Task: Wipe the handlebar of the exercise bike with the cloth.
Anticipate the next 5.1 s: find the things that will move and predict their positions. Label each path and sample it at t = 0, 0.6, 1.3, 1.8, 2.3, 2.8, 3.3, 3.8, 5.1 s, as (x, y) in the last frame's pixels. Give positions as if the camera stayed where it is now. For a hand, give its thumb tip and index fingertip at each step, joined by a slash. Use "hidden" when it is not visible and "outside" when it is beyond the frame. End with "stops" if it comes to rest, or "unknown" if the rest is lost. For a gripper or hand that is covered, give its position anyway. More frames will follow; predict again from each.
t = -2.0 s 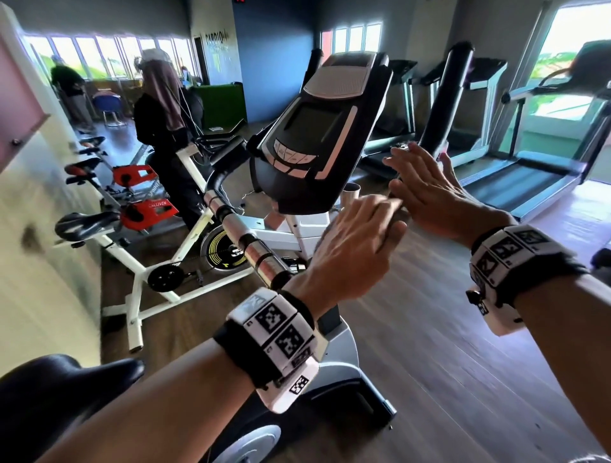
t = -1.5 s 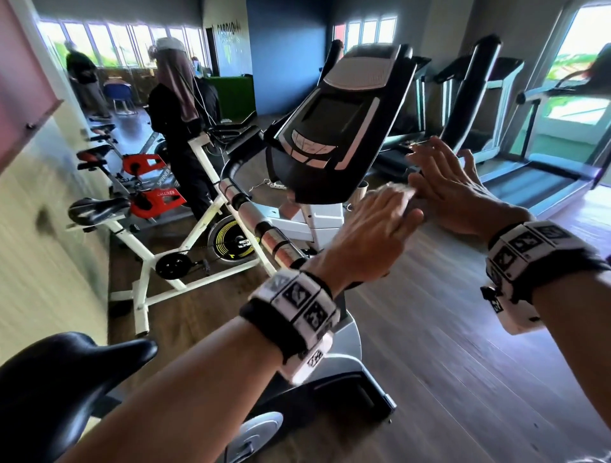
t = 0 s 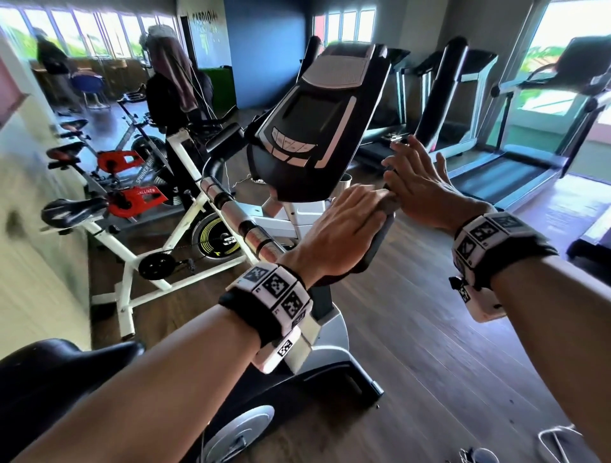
small grey cloth: (370, 208) (344, 221) (341, 233) (375, 220) (363, 205) (373, 198) (376, 228) (307, 248) (325, 287)
left hand: (382, 206)/(384, 196) (394, 223)/(394, 195) (375, 253)/(386, 196) (384, 222)/(374, 181) (375, 201)/(360, 180) (383, 203)/(370, 181) (384, 242)/(374, 200) (318, 244)/(308, 219) (335, 261)/(322, 264)

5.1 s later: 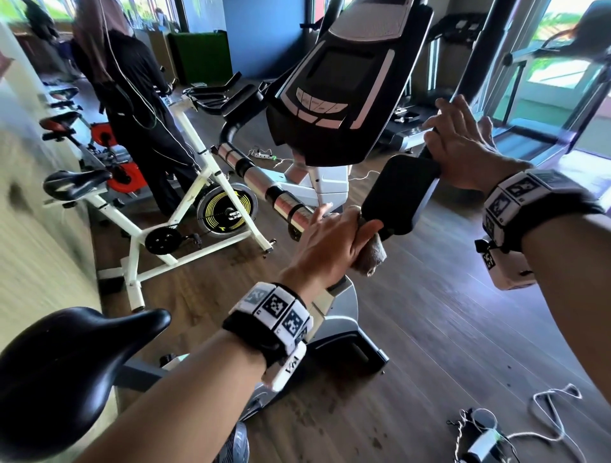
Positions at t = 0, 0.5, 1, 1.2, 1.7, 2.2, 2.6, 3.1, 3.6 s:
small grey cloth: (365, 250) (361, 246) (356, 240) (340, 224) (326, 235) (319, 222) (322, 225) (317, 228) (301, 212)
left hand: (378, 223)/(359, 228) (390, 248)/(362, 231) (387, 250)/(364, 228) (362, 229)/(358, 210) (358, 250)/(360, 215) (320, 244)/(323, 204) (334, 244)/(330, 214) (321, 223)/(324, 220) (304, 206)/(312, 202)
right hand: (424, 144)/(425, 134) (426, 143)/(426, 134) (424, 145)/(425, 133) (426, 143)/(426, 132) (427, 140)/(425, 132) (426, 147)/(423, 136) (431, 140)/(425, 131) (421, 159)/(428, 147) (427, 151)/(428, 138)

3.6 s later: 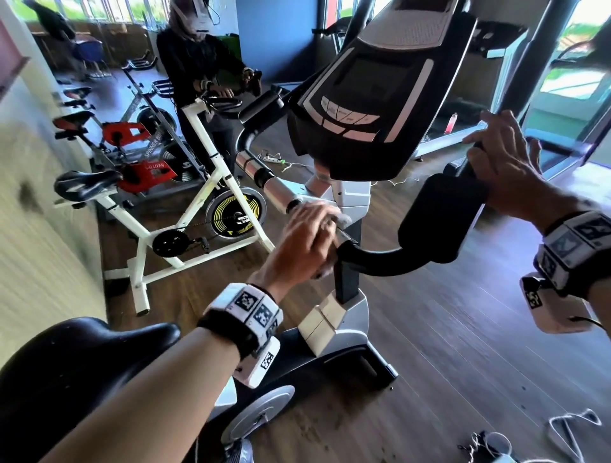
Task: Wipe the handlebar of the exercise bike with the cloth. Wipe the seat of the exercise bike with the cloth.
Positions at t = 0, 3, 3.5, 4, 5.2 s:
small grey cloth: (327, 229) hidden hidden (45, 329) (63, 343)

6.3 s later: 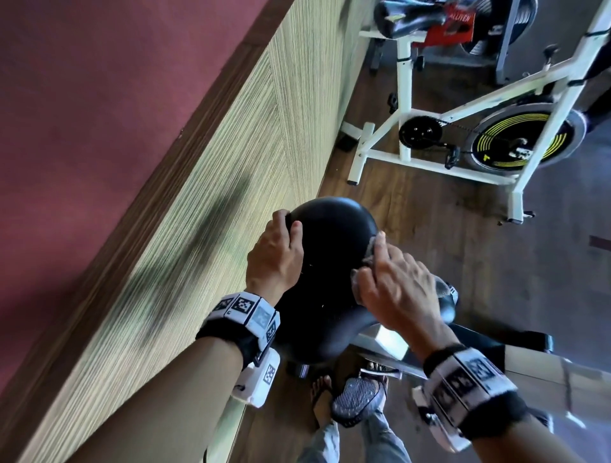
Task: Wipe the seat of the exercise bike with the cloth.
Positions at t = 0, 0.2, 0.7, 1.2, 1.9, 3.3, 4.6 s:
small grey cloth: (382, 269) (371, 252) (385, 269) (372, 260) (419, 294) (373, 217) (362, 237)
left hand: (297, 223)/(292, 218) (298, 222)/(292, 218) (298, 222)/(291, 217) (297, 222)/(290, 216) (298, 221)/(290, 217) (381, 212)/(363, 215) (403, 247)/(383, 255)
right hand: (367, 268)/(386, 238) (356, 245)/(380, 224) (366, 256)/(379, 257) (356, 254)/(385, 236) (398, 292)/(410, 267) (397, 241)/(405, 246) (409, 239)/(410, 241)

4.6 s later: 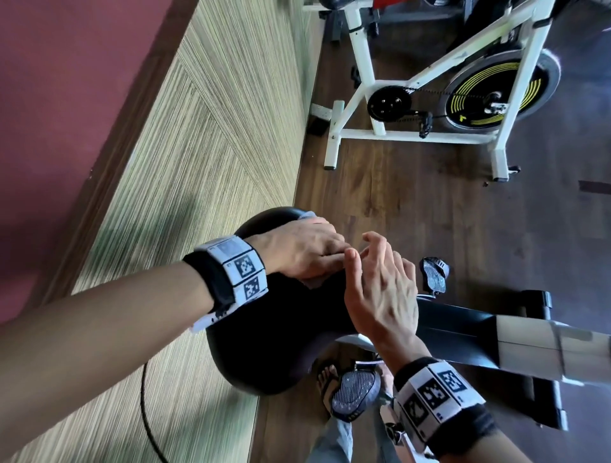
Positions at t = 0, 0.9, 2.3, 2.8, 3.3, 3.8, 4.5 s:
small grey cloth: (311, 248) (246, 244) (252, 252) (246, 248) (234, 274) (237, 269) (225, 338)
left hand: (351, 254)/(339, 261) (240, 220)/(242, 235) (257, 255)/(231, 228) (247, 243)/(229, 239) (233, 265)/(222, 270) (230, 264)/(220, 252) (210, 308)/(217, 312)
right hand: (349, 250)/(360, 246) (298, 271)/(318, 238) (294, 272)/(316, 231) (285, 280)/(296, 237) (288, 277)/(297, 238) stops

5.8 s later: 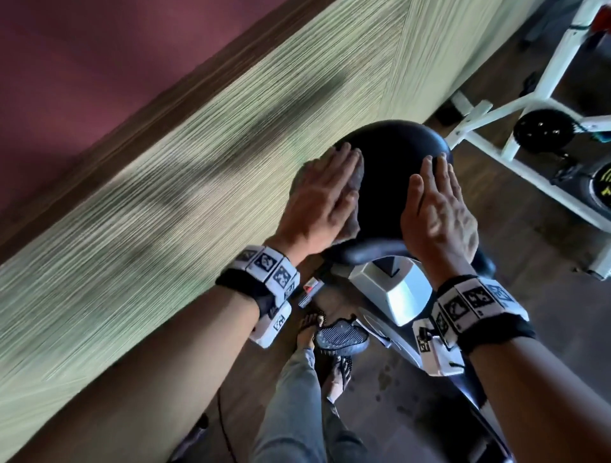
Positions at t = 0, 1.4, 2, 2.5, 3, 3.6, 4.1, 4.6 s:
small grey cloth: (336, 196) (327, 198) (339, 175) (383, 219) (442, 228) (449, 220) (439, 207) (430, 173)
left hand: (353, 194)/(351, 158) (313, 167)/(311, 181) (348, 157)/(330, 150) (421, 220)/(436, 195) (352, 178)/(352, 159) (364, 181)/(352, 154) stops
right hand: (420, 178)/(434, 157) (413, 177)/(433, 157) (415, 175)/(431, 156) (453, 183)/(443, 166) (411, 230)/(436, 201) (437, 192)/(451, 184) (427, 211)/(457, 191) (411, 174)/(447, 161)

